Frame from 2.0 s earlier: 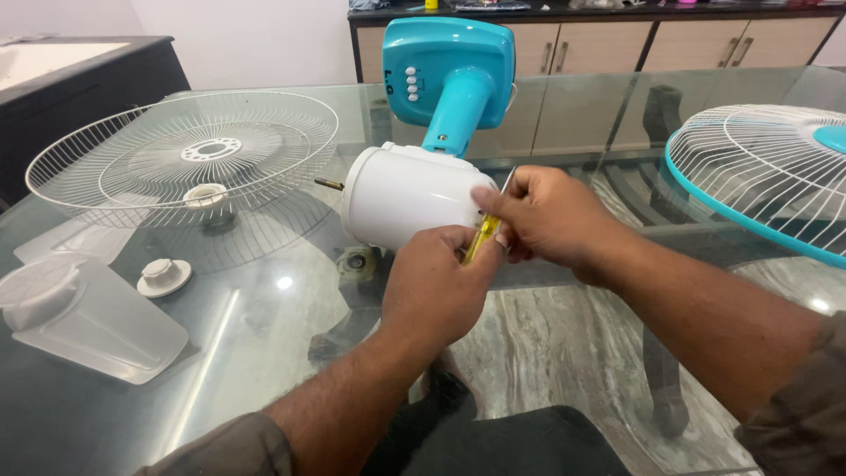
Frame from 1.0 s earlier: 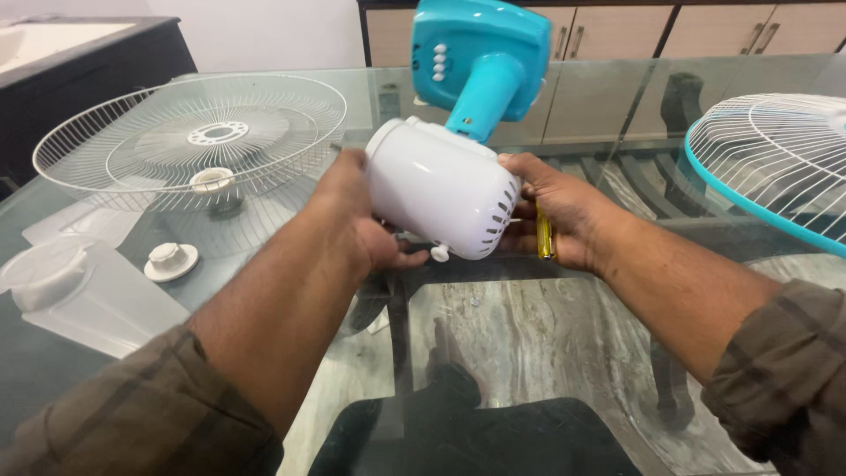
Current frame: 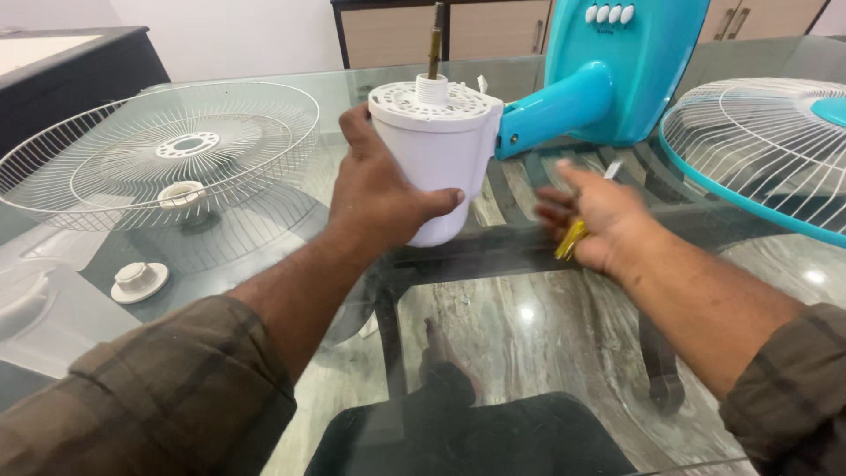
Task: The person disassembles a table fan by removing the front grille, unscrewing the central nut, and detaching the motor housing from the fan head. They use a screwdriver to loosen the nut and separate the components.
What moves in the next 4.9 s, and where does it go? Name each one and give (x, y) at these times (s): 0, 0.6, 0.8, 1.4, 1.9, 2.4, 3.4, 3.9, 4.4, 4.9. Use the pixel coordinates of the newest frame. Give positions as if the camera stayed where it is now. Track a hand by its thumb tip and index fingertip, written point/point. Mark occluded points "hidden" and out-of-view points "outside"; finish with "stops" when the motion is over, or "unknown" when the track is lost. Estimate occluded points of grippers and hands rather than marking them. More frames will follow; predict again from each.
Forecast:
teal table fan body with white motor housing: (535, 119) (558, 114) (565, 120) (545, 113) (522, 112) stops
yellow screwdriver: (580, 226) (680, 208) (703, 187) (685, 208) (650, 230) (474, 236) (453, 218) (437, 221) (429, 227) (424, 221)
left hand: (459, 193)/(370, 106) (405, 213)/(366, 107) (406, 223)/(370, 122) (398, 198)/(352, 128) (370, 201)/(329, 160) (352, 231)/(352, 213) (390, 269)/(367, 254) (404, 288)/(383, 250) (403, 280)/(378, 251) (407, 275)/(379, 251)
right hand: (565, 165)/(562, 179) (794, 104)/(762, 151) (840, 102)/(722, 111) (752, 123)/(698, 144) (686, 164)/(679, 178) (470, 218)/(470, 194) (453, 192)/(435, 195) (438, 198)/(429, 213) (422, 213)/(423, 217) (417, 225)/(421, 222)

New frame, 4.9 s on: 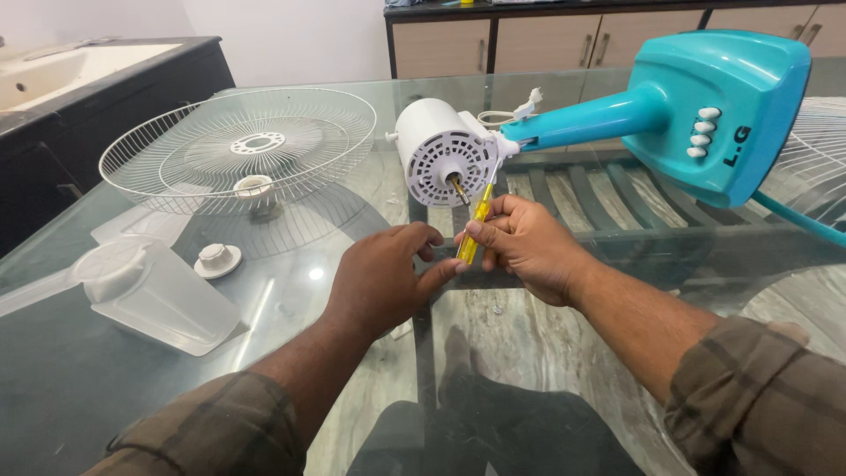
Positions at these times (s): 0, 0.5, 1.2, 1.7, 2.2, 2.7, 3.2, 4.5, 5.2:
yellow screwdriver: (477, 222) (449, 242) (445, 222) (444, 221) (444, 222) (442, 221) (447, 217) (440, 220) (438, 219)
left hand: (461, 270)/(435, 247) (437, 206)/(453, 231) (445, 235)/(427, 195) (455, 262)/(433, 204) (454, 255)/(432, 201) (453, 261)/(431, 202) (456, 255)/(461, 225) (457, 256)/(435, 206) (455, 257)/(432, 203)
right hand: (471, 225)/(474, 223) (446, 239)/(445, 243) (451, 229)/(440, 243) (456, 227)/(438, 241) (456, 225)/(437, 233) (451, 222)/(440, 239) stops

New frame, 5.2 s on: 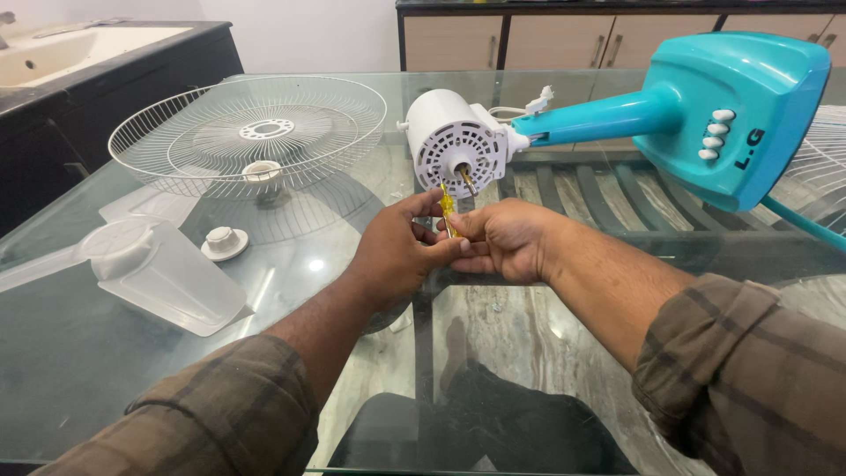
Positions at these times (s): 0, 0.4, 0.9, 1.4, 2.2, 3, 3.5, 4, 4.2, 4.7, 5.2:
left hand: (463, 248)/(441, 194) (460, 245)/(439, 198) (434, 221)/(413, 177) (396, 180)/(435, 112) (403, 193)/(425, 117) (410, 190)/(396, 165) (443, 187)/(443, 202) (423, 215)/(402, 157) (430, 214)/(414, 144) (422, 215)/(414, 158) (437, 200)/(445, 200)
right hand: (454, 216)/(446, 226) (448, 215)/(443, 225) (448, 210)/(430, 216) (449, 210)/(432, 217) (436, 216)/(437, 223) (427, 214)/(441, 222) (438, 208)/(436, 223) (449, 217)/(432, 223) (445, 217)/(435, 227) (437, 214)/(443, 222) (448, 210)/(447, 221)

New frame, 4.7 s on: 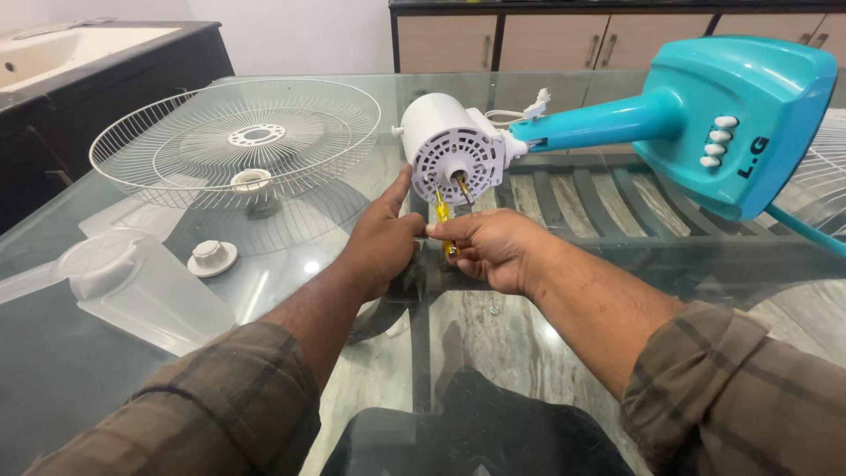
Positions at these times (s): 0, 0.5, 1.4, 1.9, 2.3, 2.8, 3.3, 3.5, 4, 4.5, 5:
left hand: (417, 227)/(408, 167) (432, 212)/(440, 210) (451, 198)/(441, 218) (443, 198)/(442, 216) (452, 202)/(447, 211) (442, 203)/(444, 203) (445, 203)/(446, 215) (441, 207)/(446, 213) (449, 206)/(446, 210) (435, 212)/(437, 201) (451, 206)/(442, 221)
right hand: (432, 226)/(439, 234) (443, 222)/(443, 233) (443, 219)/(439, 231) (446, 226)/(443, 235) (438, 223)/(447, 233) (446, 228)/(442, 237) (437, 220)/(440, 236) (449, 222)/(438, 233) (444, 221)/(440, 234) (449, 235)/(446, 233) (441, 228)/(442, 237)

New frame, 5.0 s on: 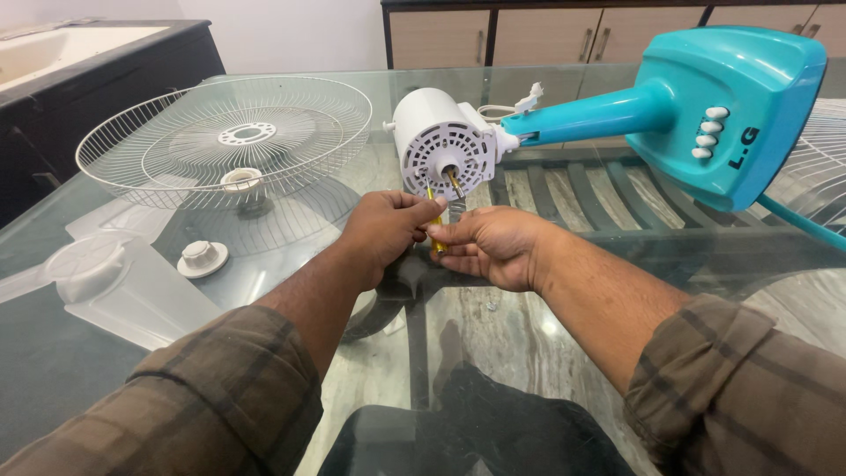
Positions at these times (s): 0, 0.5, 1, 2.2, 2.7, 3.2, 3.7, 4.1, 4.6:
left hand: (443, 202)/(434, 217) (427, 204)/(436, 212) (435, 206)/(437, 215) (427, 202)/(433, 209) (432, 202)/(435, 203) (439, 203)/(438, 207) (438, 199)/(436, 205) stops

